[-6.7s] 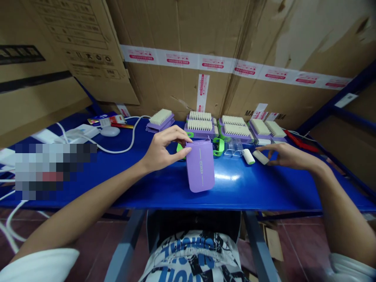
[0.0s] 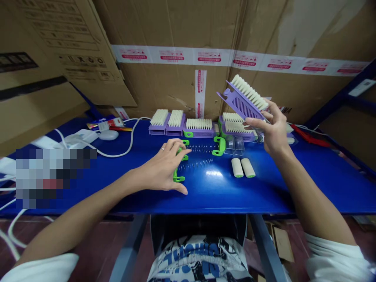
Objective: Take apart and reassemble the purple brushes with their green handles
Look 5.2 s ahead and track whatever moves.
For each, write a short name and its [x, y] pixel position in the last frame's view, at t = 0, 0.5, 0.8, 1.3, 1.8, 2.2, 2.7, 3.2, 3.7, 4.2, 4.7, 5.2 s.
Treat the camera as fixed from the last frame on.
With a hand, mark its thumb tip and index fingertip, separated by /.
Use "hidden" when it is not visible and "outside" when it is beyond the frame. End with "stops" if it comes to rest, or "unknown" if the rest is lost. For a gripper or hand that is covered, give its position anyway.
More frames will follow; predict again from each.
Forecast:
purple brush body with white bristles: [246, 100] [236, 106] [223, 116] [210, 119] [211, 118] [208, 121] [171, 120] [173, 123] [182, 130] [209, 151] [200, 173] [197, 173]
green handle with springs: [177, 172] [173, 162] [175, 161] [176, 161] [178, 158] stops
clear plastic cap: hidden hidden hidden hidden hidden [235, 133] [257, 122] [250, 143] [245, 145] stops
white roller with green ends: hidden hidden hidden hidden hidden hidden [206, 121] [203, 125] [212, 133] [237, 148] [215, 158] [199, 159]
left hand: [189, 193]/[192, 153] [179, 180]/[180, 161] [181, 177]/[183, 164] [183, 175]/[182, 165] [187, 169]/[185, 159] [188, 165]/[186, 122] [168, 130]/[162, 111] [171, 130]/[165, 117] [178, 136]/[176, 123] [191, 149]/[187, 137] [206, 180]/[201, 166] [193, 174]/[185, 160]
right hand: [243, 120]/[254, 101] [237, 125]/[246, 104] [227, 130]/[230, 120] [214, 136]/[219, 118] [215, 135]/[219, 117] [215, 142]/[221, 112] [243, 134]/[246, 109] [245, 157]/[238, 138] [232, 139]/[228, 119] [230, 154]/[216, 134] [199, 173]/[199, 155] [185, 170]/[191, 159]

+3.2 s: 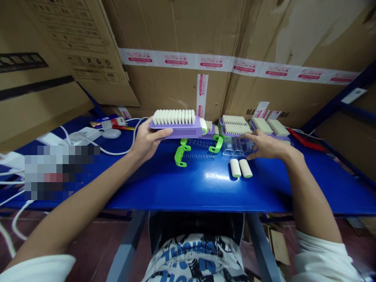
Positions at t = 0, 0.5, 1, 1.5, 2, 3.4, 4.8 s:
purple brush body with white bristles: [175, 124] [184, 131] [208, 151] [199, 171] [196, 172] [179, 177] [188, 195]
white roller with green ends: [203, 126] [212, 134] [241, 147] [219, 155] [206, 156] [249, 134] [248, 162]
left hand: [173, 131]/[168, 118] [179, 136]/[178, 123] [192, 148]/[188, 137] [205, 178]/[201, 163] [194, 172]/[187, 158] [188, 162]/[190, 147] [192, 167]/[194, 166]
right hand: [243, 159]/[236, 140] [231, 140]/[227, 122] [228, 154]/[216, 135] [200, 171]/[199, 154] [186, 168]/[192, 158] [231, 128]/[234, 125] [203, 216]/[189, 200]

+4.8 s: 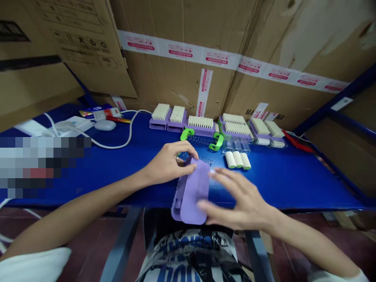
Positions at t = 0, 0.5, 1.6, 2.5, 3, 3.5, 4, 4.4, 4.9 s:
purple brush body with white bristles: [192, 192] hidden hidden [198, 107] [196, 111] [200, 114] stops
purple brush body with white bristles: [200, 125] [200, 125] [200, 125] [200, 125] [200, 125] [200, 125] [200, 122] [204, 115] [180, 124]
green handle with springs: hidden hidden hidden hidden hidden hidden [188, 122] [189, 116] [160, 127]
left hand: [196, 164]/[197, 163] [185, 150]/[186, 107] [145, 100]/[167, 106] [170, 129]/[161, 110] [171, 130]/[161, 111] [171, 130]/[161, 110] [182, 150]/[190, 147] [184, 152]/[190, 150] [180, 136]/[173, 106]
right hand: [206, 212]/[197, 197] [225, 155]/[232, 113] [162, 151]/[107, 88] [208, 117]/[201, 102] [203, 117]/[199, 109] [198, 130]/[193, 114] [199, 126]/[194, 116] [203, 115]/[199, 105] [179, 125]/[173, 110]

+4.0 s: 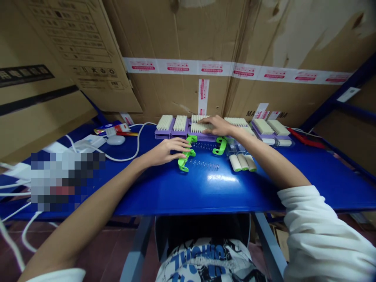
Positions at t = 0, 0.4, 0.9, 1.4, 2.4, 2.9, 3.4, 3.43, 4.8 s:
purple brush body with white bristles: [201, 129] [203, 122] [179, 134] [180, 140] [196, 150] [220, 186] [279, 164] [279, 163] [279, 160]
green handle with springs: [190, 130] [191, 124] [164, 137] [165, 143] [172, 158] [157, 125] [179, 137] [181, 138] [229, 160]
left hand: [187, 158]/[194, 154] [188, 159]/[194, 157] [183, 144]/[174, 117] [176, 151]/[180, 121] [174, 174]/[186, 137] [143, 111]/[159, 117] [192, 146]/[180, 132] [194, 148]/[182, 134] [191, 173]/[199, 146]
right hand: [202, 133]/[196, 123] [204, 122]/[199, 113] [181, 134]/[174, 121] [192, 153]/[177, 125] [206, 163]/[185, 136] [233, 200]/[209, 177] [271, 164]/[281, 150] [271, 162]/[280, 147] [220, 173]/[208, 159]

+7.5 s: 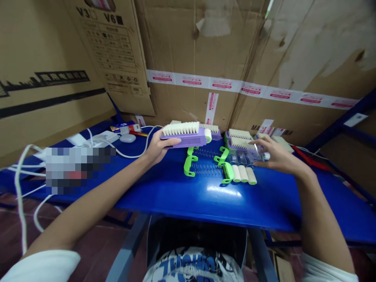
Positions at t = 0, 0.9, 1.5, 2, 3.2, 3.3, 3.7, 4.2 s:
purple brush body with white bristles: [183, 135] [217, 168] [211, 185] [209, 186] [210, 175] [210, 171] [212, 131] [211, 129]
white roller with green ends: [207, 136] [249, 171] [219, 169] [215, 169] [250, 171] stops
left hand: [182, 140]/[180, 127] [202, 178]/[205, 149] [206, 183]/[201, 173] [202, 180]/[198, 171] [196, 165]/[191, 159] [193, 157]/[187, 151] [185, 138]/[185, 144] [175, 136]/[165, 123]
right hand: [251, 160]/[248, 145] [236, 182]/[226, 159] [204, 180]/[208, 175] [203, 177]/[201, 172] [247, 178]/[247, 162] [246, 179]/[247, 159] [195, 149]/[229, 102] [213, 137]/[205, 119]

